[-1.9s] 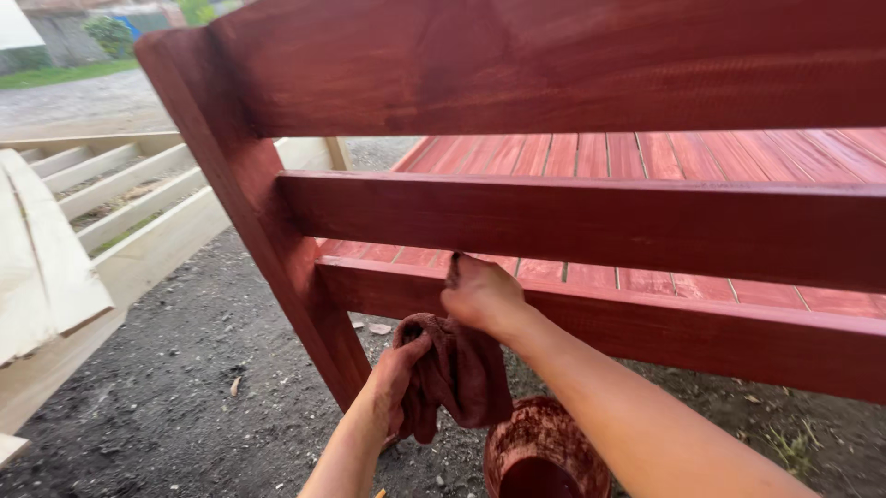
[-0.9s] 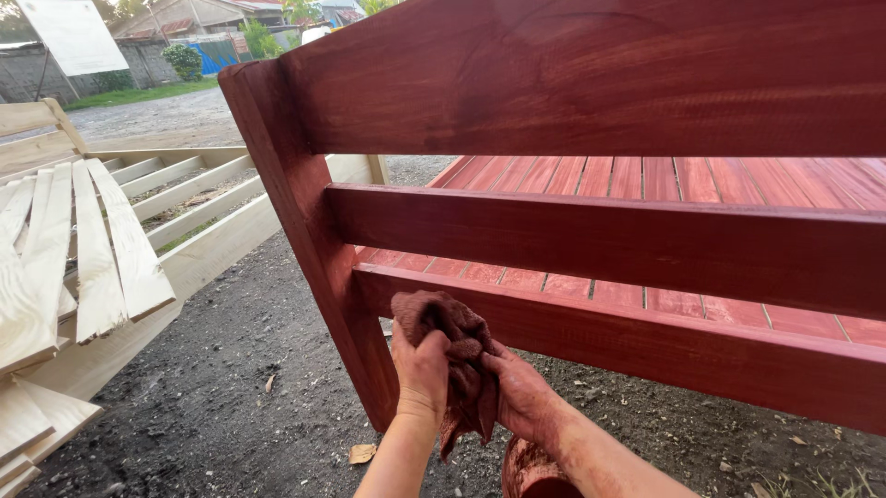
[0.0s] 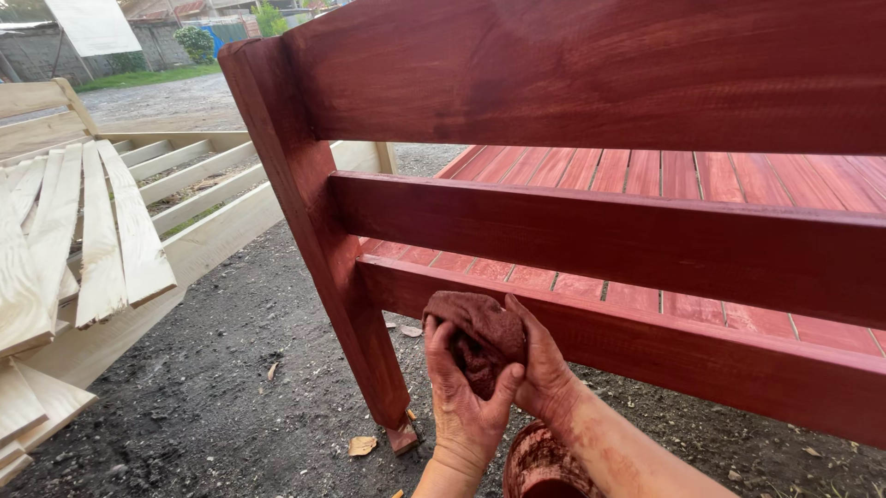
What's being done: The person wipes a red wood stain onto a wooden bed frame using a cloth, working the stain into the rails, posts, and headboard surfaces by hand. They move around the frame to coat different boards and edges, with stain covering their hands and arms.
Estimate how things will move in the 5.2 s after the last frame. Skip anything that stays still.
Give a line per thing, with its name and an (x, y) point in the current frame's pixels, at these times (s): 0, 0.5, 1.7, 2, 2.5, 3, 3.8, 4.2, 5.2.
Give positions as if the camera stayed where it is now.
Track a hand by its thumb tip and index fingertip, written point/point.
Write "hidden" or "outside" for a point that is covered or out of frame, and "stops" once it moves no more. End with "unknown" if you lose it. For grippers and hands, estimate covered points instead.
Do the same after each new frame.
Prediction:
red-stained cloth rag: (478, 336) (455, 308) (378, 292) (373, 289) (408, 297) (501, 318) (831, 405) outside outside
left hand: (524, 370)/(445, 321) (481, 314)/(429, 281) (394, 283)/(354, 282) (381, 274)/(345, 278) (422, 285)/(388, 291) (528, 306)/(480, 309) outside/(816, 391) outside unknown
right hand: (513, 293)/(464, 312) (512, 282)/(450, 293) (519, 322)/(484, 343) (541, 327)/(504, 352) (595, 328)/(552, 353) (700, 324)/(646, 350) outside outside unknown

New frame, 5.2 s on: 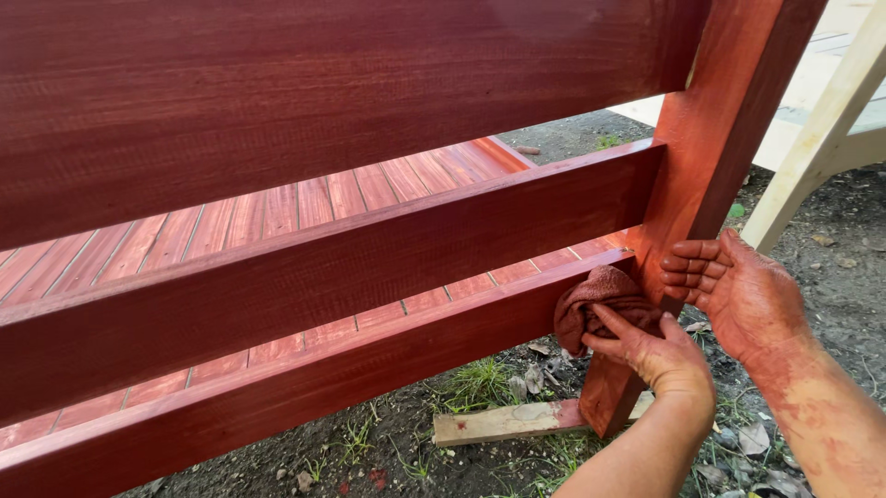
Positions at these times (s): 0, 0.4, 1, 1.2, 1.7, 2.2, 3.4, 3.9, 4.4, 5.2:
red-stained cloth rag: (598, 307) (624, 292) (624, 361) (601, 367) (644, 325) (616, 302) (257, 432) outside outside outside
left hand: (660, 308)/(581, 299) (671, 305)/(613, 278) (611, 344)/(624, 314) (592, 352)/(601, 328) (610, 321)/(611, 315) (571, 336)/(578, 328) (141, 451)/(171, 438) outside outside outside
right hand: (732, 231)/(680, 251) (706, 241)/(665, 259) (726, 269)/(689, 281) (689, 306)/(671, 308) (626, 321)/(651, 304) (611, 287)/(657, 273) (259, 416)/(321, 387) outside/(104, 469) outside outside

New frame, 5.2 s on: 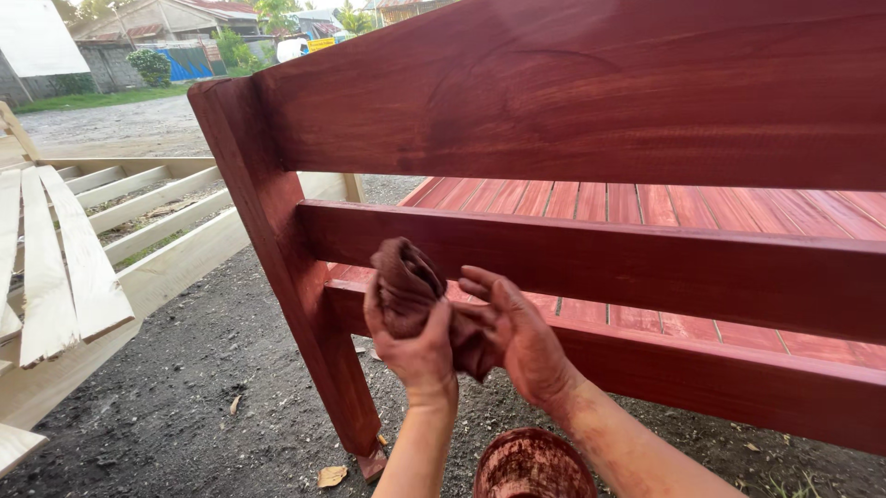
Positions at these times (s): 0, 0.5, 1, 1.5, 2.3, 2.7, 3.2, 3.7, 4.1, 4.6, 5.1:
red-stained cloth rag: (419, 297) (413, 230) (315, 211) (397, 223) (829, 272) outside outside outside hidden outside outside
left hand: (443, 295)/(382, 270) (453, 227)/(394, 218) (331, 200)/(286, 194) (427, 227)/(381, 217) outside/(821, 261) outside outside unknown
right hand: (506, 282)/(467, 277) (522, 291)/(491, 299) (536, 286)/(507, 300) (683, 263)/(643, 277) outside outside unknown

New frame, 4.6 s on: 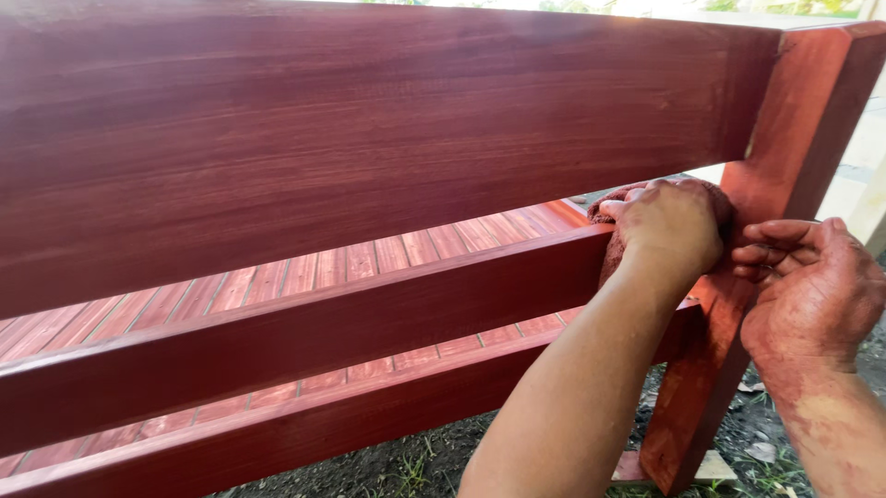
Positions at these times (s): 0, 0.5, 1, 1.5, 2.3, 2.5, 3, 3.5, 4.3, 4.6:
red-stained cloth rag: (651, 205) (443, 254) (126, 326) outside outside outside outside outside outside outside
left hand: (697, 229)/(686, 205) (456, 280)/(449, 256) (120, 362)/(127, 334) outside outside outside outside outside outside outside
right hand: (833, 233)/(773, 236) (569, 230)/(537, 238) (262, 281)/(236, 296) outside outside outside outside outside (107, 274)/(71, 295) (264, 248)/(231, 264)

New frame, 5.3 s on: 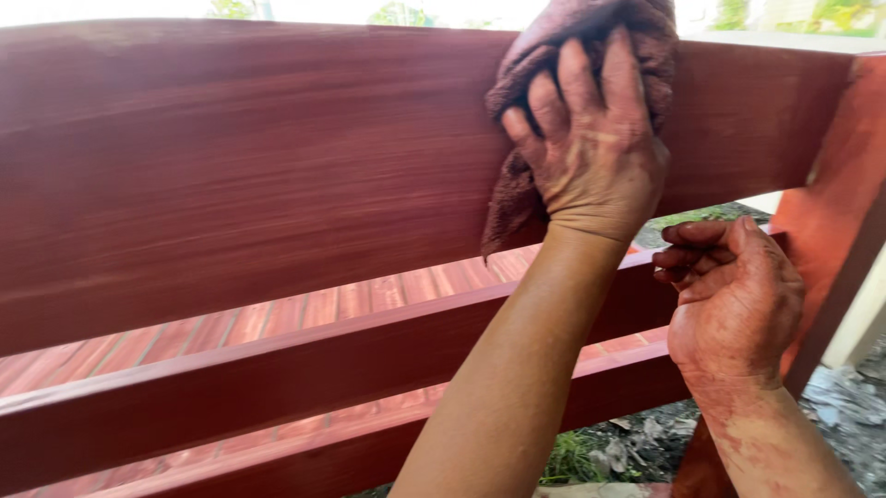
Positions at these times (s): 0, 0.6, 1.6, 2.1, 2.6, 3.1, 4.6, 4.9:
red-stained cloth rag: (581, 83) (811, 77) (785, 171) (774, 139) (676, 146) (431, 182) outside outside
left hand: (633, 125)/(611, 31) (858, 113)/(858, 47) (813, 228)/(819, 200) (798, 205)/(817, 135) (696, 214)/(711, 152) (458, 245)/(452, 180) outside outside
right hand: (752, 227)/(699, 235) outside outside outside/(846, 251) (768, 240)/(715, 247) (562, 247)/(517, 251) outside outside

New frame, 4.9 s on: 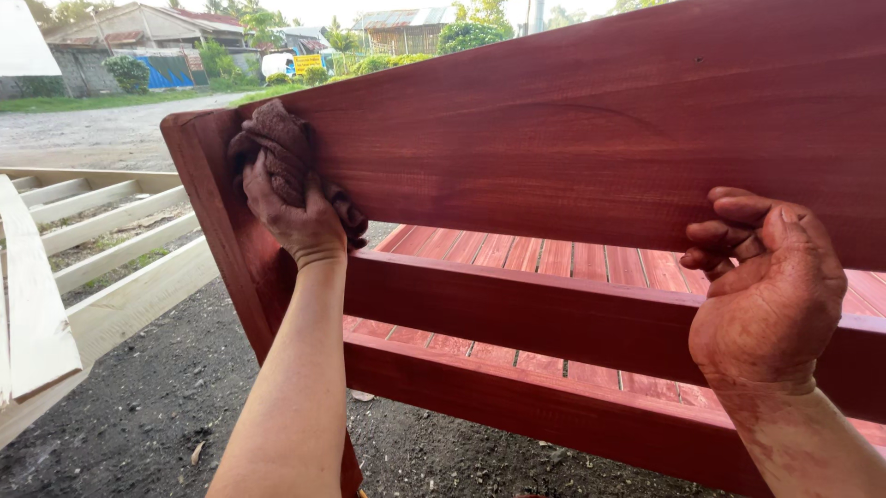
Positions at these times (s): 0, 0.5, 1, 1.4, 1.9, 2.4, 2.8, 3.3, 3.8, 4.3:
red-stained cloth rag: (284, 155) (273, 148) (329, 195) (346, 138) (492, 84) outside outside outside (734, 45) (559, 83)
left hand: (311, 167)/(257, 138) (294, 146)/(238, 144) (297, 157)/(317, 150) (307, 114)/(332, 98) (483, 45)/(441, 34) unknown
right hand: (785, 219)/(743, 209) (834, 223)/(786, 213) (878, 246)/(816, 240) outside outside outside outside outside outside outside

